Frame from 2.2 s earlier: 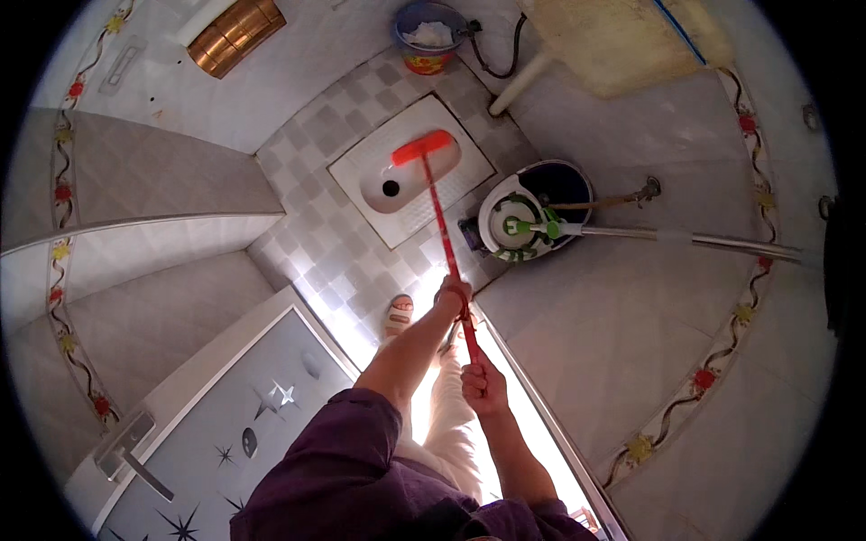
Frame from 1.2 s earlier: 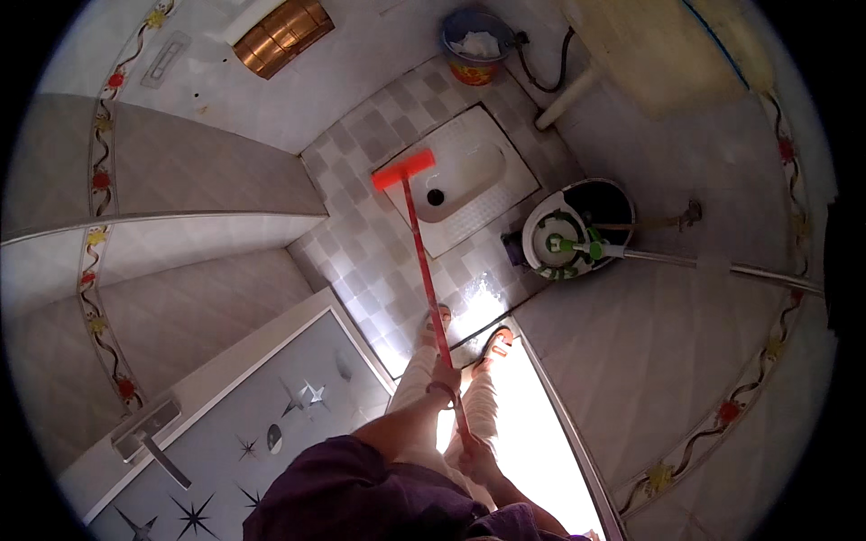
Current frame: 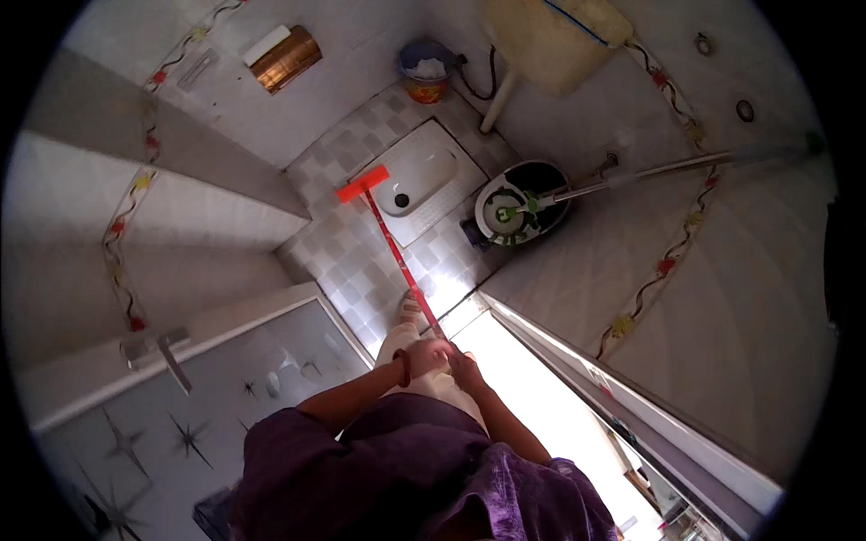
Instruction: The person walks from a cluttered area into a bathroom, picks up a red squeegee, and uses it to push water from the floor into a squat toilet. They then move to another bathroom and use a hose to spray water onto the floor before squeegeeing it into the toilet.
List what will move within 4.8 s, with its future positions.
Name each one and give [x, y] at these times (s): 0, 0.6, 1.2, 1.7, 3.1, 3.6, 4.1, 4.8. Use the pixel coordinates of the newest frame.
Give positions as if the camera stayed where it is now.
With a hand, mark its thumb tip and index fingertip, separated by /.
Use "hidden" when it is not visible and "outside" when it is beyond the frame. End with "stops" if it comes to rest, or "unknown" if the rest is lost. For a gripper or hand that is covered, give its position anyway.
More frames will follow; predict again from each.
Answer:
red long-handled squeegee: [398, 254] [444, 301] [441, 294] [450, 328] [491, 382] [488, 356] [469, 320] [428, 291]
left hand: [444, 361]/[449, 354] [506, 512]/[526, 510] [518, 509]/[527, 507] outside outside [503, 398]/[491, 391] [492, 367]/[488, 367] [453, 319]/[449, 320]
right hand: [450, 358]/[448, 341] [493, 354]/[493, 344] [484, 343]/[484, 333] [498, 402]/[499, 385] [546, 477]/[549, 462] [537, 465]/[543, 447] [507, 436]/[515, 416] [487, 404]/[489, 383]

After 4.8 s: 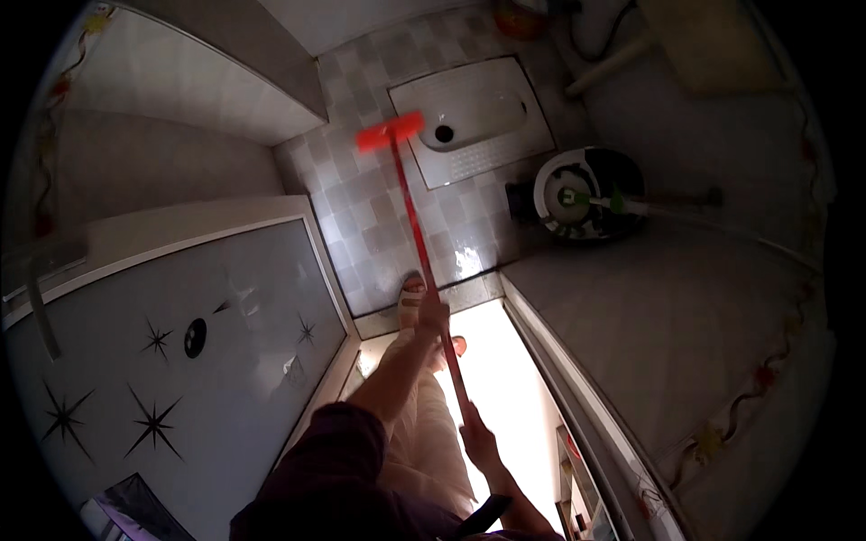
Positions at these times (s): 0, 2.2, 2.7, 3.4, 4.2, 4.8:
red long-handled squeegee: [424, 257] [397, 177] [392, 201] [401, 195] [410, 192] [413, 196]
left hand: [444, 299]/[439, 297] [399, 280]/[396, 277] [417, 290]/[412, 290] [425, 288]/[424, 284] [438, 288]/[433, 285] [442, 290]/[437, 288]
right hand: [462, 429]/[471, 402] [621, 203]/[622, 201] [701, 202]/[706, 195] [712, 199]/[712, 199] [694, 210]/[701, 204] [644, 203]/[646, 199]

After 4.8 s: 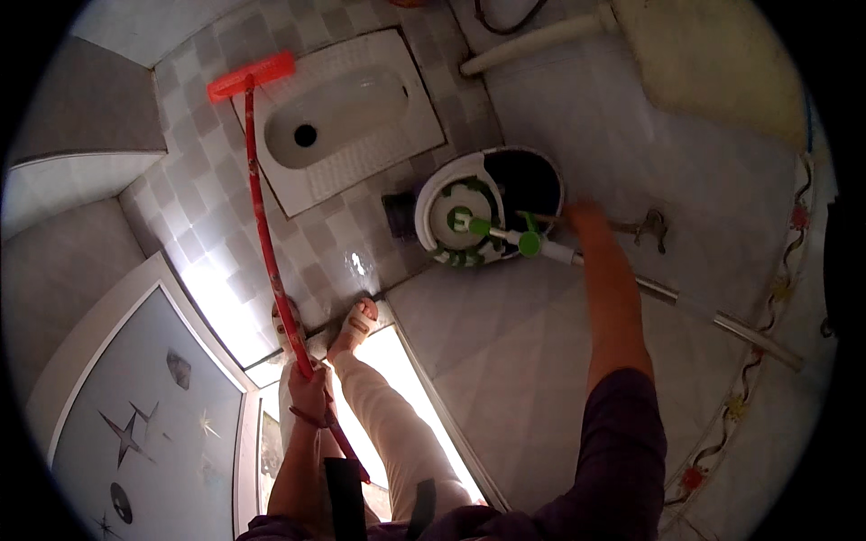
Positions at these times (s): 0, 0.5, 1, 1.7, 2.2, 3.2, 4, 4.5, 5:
red long-handled squeegee: [267, 253] [286, 243] [306, 242] [291, 251] [278, 260] [280, 262] [275, 267] [273, 271] [257, 285]
short tan water hose: [571, 220] [565, 181] [582, 181] [588, 164] [572, 167] [607, 218] [604, 220] stops
left hand: [320, 369]/[314, 366] [334, 376]/[327, 371] [340, 379]/[333, 371] [342, 384]/[334, 378] [334, 402]/[325, 392] [338, 406]/[329, 398] [335, 411]/[326, 403] [333, 413]/[326, 406] [321, 418]/[314, 412]
right hand: [566, 217]/[569, 210] [576, 197]/[581, 195] [588, 186]/[590, 187] [589, 175]/[592, 172] [553, 149]/[561, 138] [544, 134]/[552, 137] [542, 142]/[546, 145] [536, 152]/[539, 157] [533, 155]/[536, 156]

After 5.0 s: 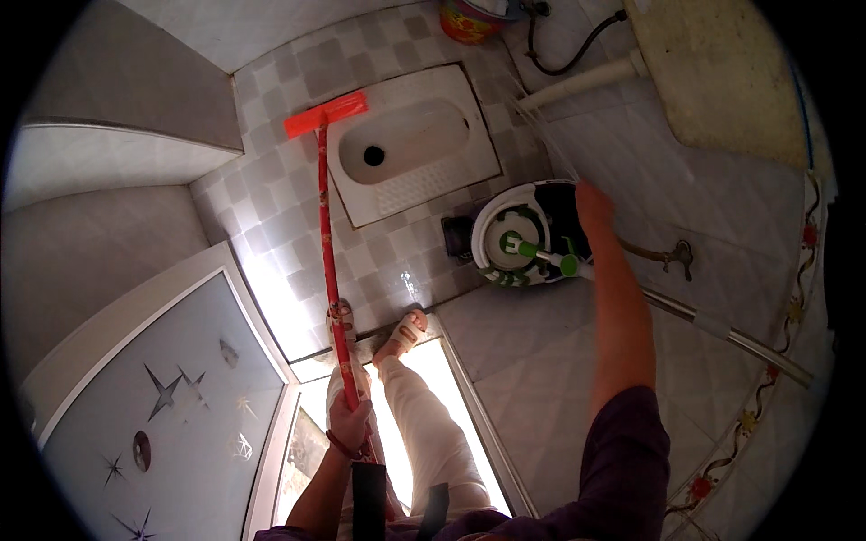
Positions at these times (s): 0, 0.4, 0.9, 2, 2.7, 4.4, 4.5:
red long-handled squeegee: [330, 277] [302, 290] [276, 312] [285, 307] [317, 323] [318, 397] [324, 404]
left hand: [368, 403]/[362, 397] [349, 407]/[342, 402] [336, 428]/[329, 422] [341, 417]/[337, 417] [336, 421]/[331, 420] [309, 525]/[302, 521] [313, 525]/[305, 521]
right hand: [580, 189]/[582, 191] [580, 193]/[584, 190] [582, 202]/[584, 199] [569, 217]/[575, 220] [572, 218]/[576, 219] [567, 244]/[568, 239] [566, 244]/[568, 239]

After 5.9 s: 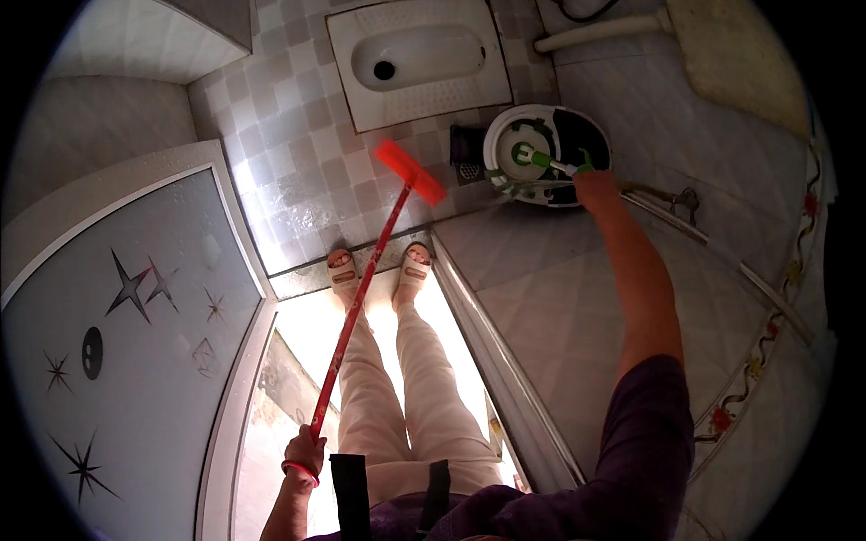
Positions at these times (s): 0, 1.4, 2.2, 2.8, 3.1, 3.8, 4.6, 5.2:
red long-handled squeegee: [357, 300] [371, 257] [403, 251] [397, 262] [394, 259] [262, 303] [287, 334] [281, 345]
short tan water hose: [636, 188] [648, 187] [658, 192] [665, 188] [663, 189] [654, 182] [665, 190] [652, 184]
left hand: [324, 440]/[311, 435] [350, 405]/[334, 402] [374, 388]/[366, 380] [372, 399]/[365, 389] [372, 395]/[362, 389] [288, 432]/[279, 430] [322, 466]/[313, 465] [320, 472]/[311, 471]
right hand: [584, 186]/[584, 185] [595, 139]/[597, 142] [605, 131]/[605, 133] [604, 119]/[603, 123] [599, 121]/[601, 124] [592, 126]/[595, 130] [599, 136]/[595, 135] [590, 147]/[587, 144]

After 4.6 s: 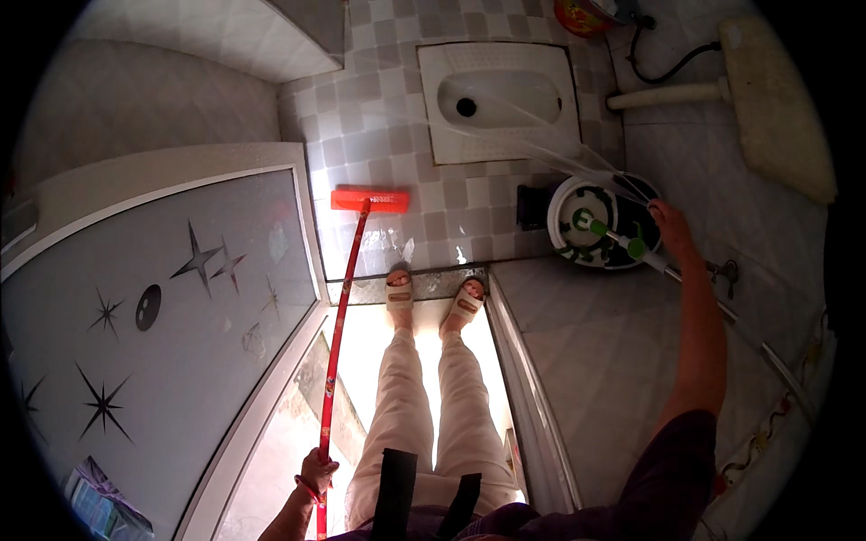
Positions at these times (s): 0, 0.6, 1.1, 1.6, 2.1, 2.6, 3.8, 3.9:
red long-handled squeegee: [337, 338] [328, 347] [326, 337] [384, 281] [350, 357] [330, 380] [402, 305] [416, 293]
short tan water hose: [705, 265] [694, 258] stops
left hand: [338, 465]/[330, 462] [334, 470]/[326, 467] [322, 455]/[315, 452] [344, 409]/[336, 403] [341, 486]/[332, 482] [333, 495]/[325, 494] [368, 428]/[357, 420] [386, 410]/[375, 403]
right hand: [654, 208]/[651, 206] [645, 218]/[643, 215] [641, 220]/[640, 217] [646, 216]/[645, 213] [638, 227]/[637, 226] [632, 237]/[633, 238] [635, 225]/[637, 226] [640, 221]/[643, 224]

